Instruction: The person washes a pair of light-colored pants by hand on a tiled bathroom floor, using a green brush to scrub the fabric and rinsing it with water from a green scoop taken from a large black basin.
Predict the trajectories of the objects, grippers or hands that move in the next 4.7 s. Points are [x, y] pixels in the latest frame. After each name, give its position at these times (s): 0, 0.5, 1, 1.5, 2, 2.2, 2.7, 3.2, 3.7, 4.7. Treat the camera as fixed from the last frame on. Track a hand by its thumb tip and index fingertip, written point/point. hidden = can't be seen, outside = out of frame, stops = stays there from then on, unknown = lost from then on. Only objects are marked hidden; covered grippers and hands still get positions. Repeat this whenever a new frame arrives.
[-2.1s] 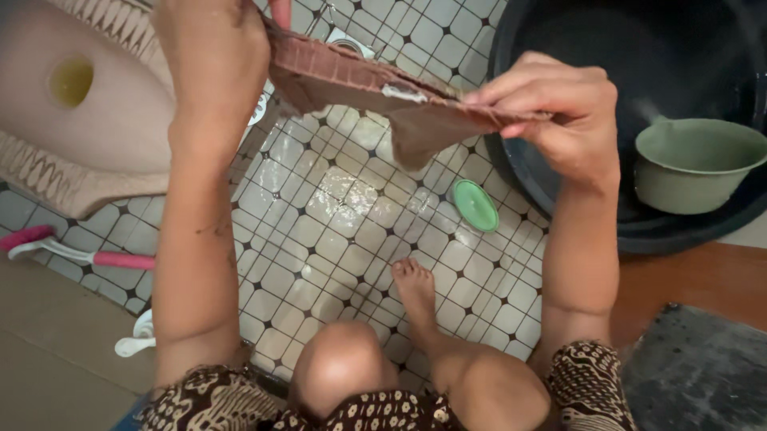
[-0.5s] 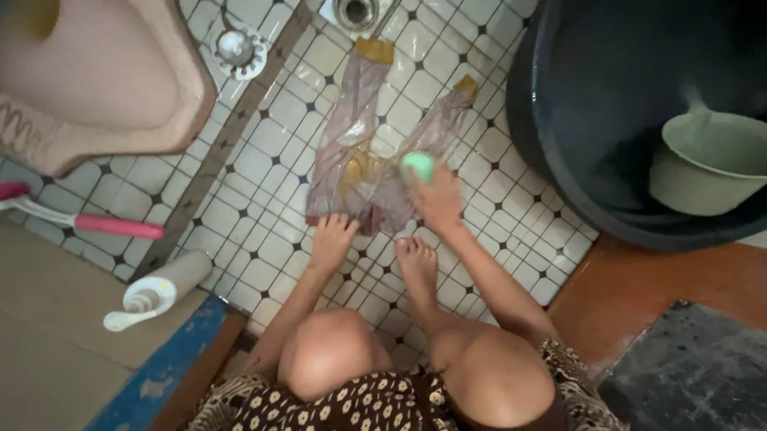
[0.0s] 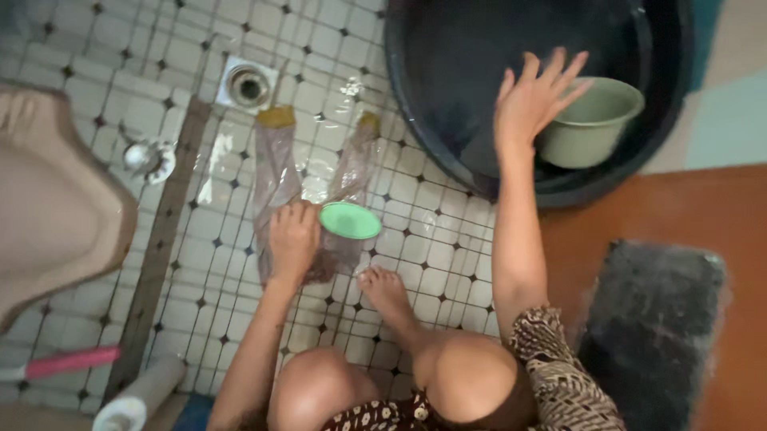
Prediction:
light mauve pants with yellow cuffs: [314, 215] [314, 215] [314, 215] [314, 215] [297, 212] [281, 225] [290, 222] [293, 229] [305, 231] [296, 228]
green oval scrub brush: [350, 220] [350, 220] [350, 220] [350, 220] [350, 220] [350, 220] [350, 220] [350, 220] [344, 227] [304, 176]
pale green water scoop: [590, 122] [519, 121] [458, 104] [450, 97] [453, 99] [407, 124] [333, 156] [431, 102] [460, 144] [460, 144]
left hand: [316, 224]/[315, 213] [331, 212]/[334, 203] [303, 224]/[305, 213] [295, 236]/[294, 228] [306, 221]/[307, 216] [322, 231]/[318, 232] [317, 235]/[312, 234] [315, 232]/[314, 237] [327, 294]/[318, 283] [323, 305]/[310, 288]
right hand: [504, 89]/[520, 79] [455, 121]/[459, 119] [478, 122]/[488, 128] [459, 129]/[473, 139] [468, 159]/[476, 169] [431, 189]/[440, 197] [378, 209]/[394, 195] [437, 163]/[444, 169] [343, 246]/[333, 218] [305, 205]/[280, 191]

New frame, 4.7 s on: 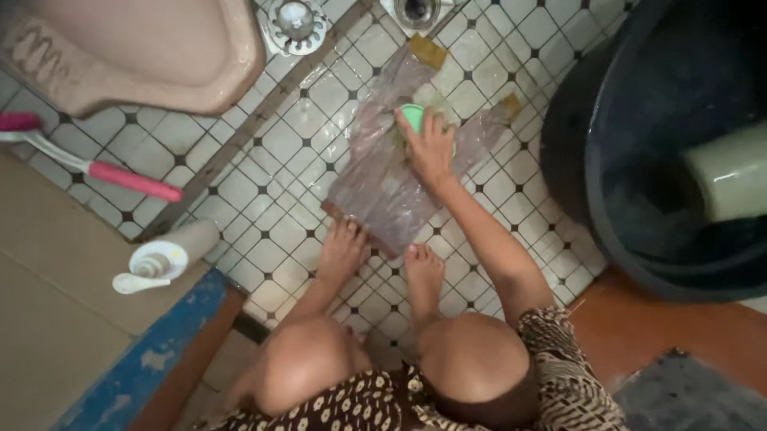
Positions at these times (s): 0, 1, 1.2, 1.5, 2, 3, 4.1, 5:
green oval scrub brush: [416, 121] [358, 193] [408, 138] [367, 188] [432, 156] [470, 137] [450, 81] [465, 70]
left hand: [369, 251]/[366, 228] [357, 247]/[363, 231] [356, 250]/[363, 232] [356, 249]/[362, 232] [337, 236]/[341, 227] [352, 237]/[344, 235] [344, 238]/[334, 243] [338, 233]/[334, 234]
right hand: [406, 150]/[394, 125] [372, 195]/[345, 184] [398, 173]/[386, 139] [380, 195]/[353, 185] [430, 174]/[418, 153] [447, 160]/[454, 146] [424, 102]/[429, 79] [435, 107]/[437, 69]

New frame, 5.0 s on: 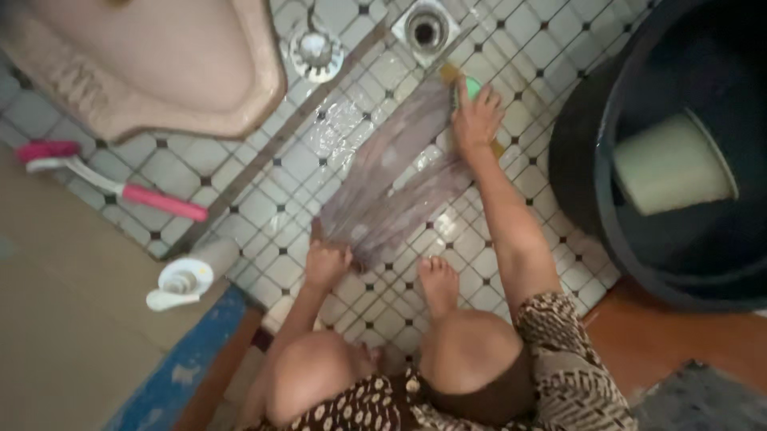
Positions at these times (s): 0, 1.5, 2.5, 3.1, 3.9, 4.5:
light mauve pants with yellow cuffs: [393, 182] [349, 202] [349, 202] [388, 193] [382, 186] [395, 191]
green oval scrub brush: [471, 93] [252, 241] [302, 229] [398, 157] [401, 170] [412, 153]
white soap bottle: [197, 271] [165, 251] [185, 251] [191, 272] stops
left hand: [348, 250]/[344, 251] [84, 216]/[82, 209] [115, 225]/[109, 224] [359, 263]/[313, 214] [356, 258]/[310, 209] [365, 258]/[318, 207]
right hand: [443, 129]/[444, 93] [241, 223]/[225, 215] [303, 210]/[290, 212] [392, 185]/[375, 165] [401, 193]/[390, 161] [410, 177]/[392, 156]

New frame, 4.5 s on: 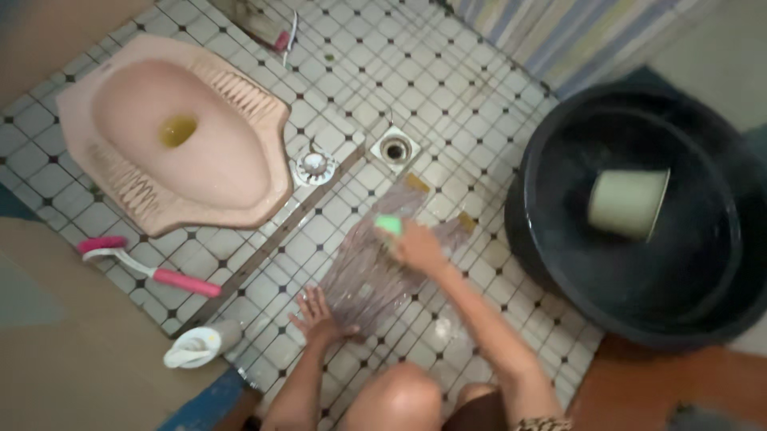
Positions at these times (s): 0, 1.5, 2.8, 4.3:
light mauve pants with yellow cuffs: [381, 263] [400, 293] [389, 319] [379, 327]
green oval scrub brush: [391, 227] [451, 313] [338, 357] [397, 268]
left hand: [359, 334]/[315, 287] [352, 343]/[345, 304] [335, 408]/[334, 381] [323, 406]/[331, 383]
right hand: [391, 248]/[374, 231] [448, 326]/[451, 297] [353, 356]/[335, 344] [381, 291]/[371, 270]

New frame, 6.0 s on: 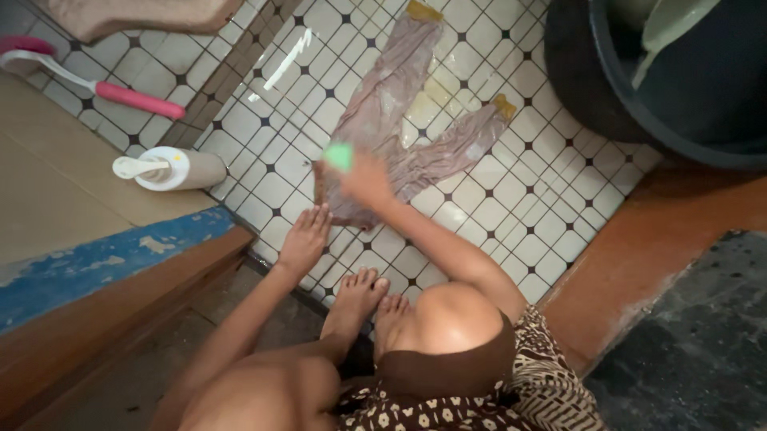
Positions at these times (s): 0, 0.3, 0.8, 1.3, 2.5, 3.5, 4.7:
light mauve pants with yellow cuffs: [389, 144] [391, 148] [401, 150] [398, 156] [391, 158] stops
green oval scrub brush: [342, 159] [362, 147] [383, 173] [384, 190] [503, 146] [447, 175] [530, 156]
left hand: [319, 236]/[327, 212] [327, 235]/[330, 222] [343, 222]/[347, 214] [349, 232]/[355, 228] [363, 229]/[357, 220] stops
right hand: [338, 176]/[334, 159] [363, 159]/[361, 144] [389, 185]/[387, 168] [393, 195]/[390, 179] [475, 163]/[483, 152] [440, 195]/[438, 174] [499, 164]/[510, 152]

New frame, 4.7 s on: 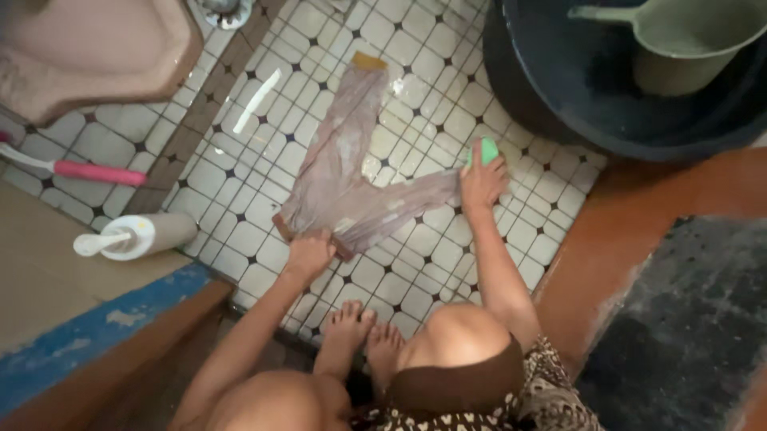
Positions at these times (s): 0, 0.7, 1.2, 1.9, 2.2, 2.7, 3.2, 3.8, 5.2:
light mauve pants with yellow cuffs: [354, 182] [347, 183] [351, 180] [356, 196] [360, 206] [367, 206] stops
green oval scrub brush: [483, 156] [370, 203] [367, 204] [365, 104] [457, 108] [352, 165] [364, 146] [409, 105] [505, 180]
left hand: [332, 245]/[324, 239] [331, 244]/[321, 238] [334, 245]/[324, 238] [346, 291]/[348, 275] [340, 284]/[334, 270] [324, 246]/[313, 241] [324, 244]/[312, 237] [320, 242]/[312, 235] [312, 243]/[299, 240]
right hand: [455, 168]/[464, 155] [378, 206]/[384, 191] [378, 217]/[376, 201] [368, 127]/[346, 101] [436, 129]/[439, 99] [354, 175]/[350, 158] [357, 170]/[347, 150] [392, 130]/[393, 106] [464, 169]/[490, 142]

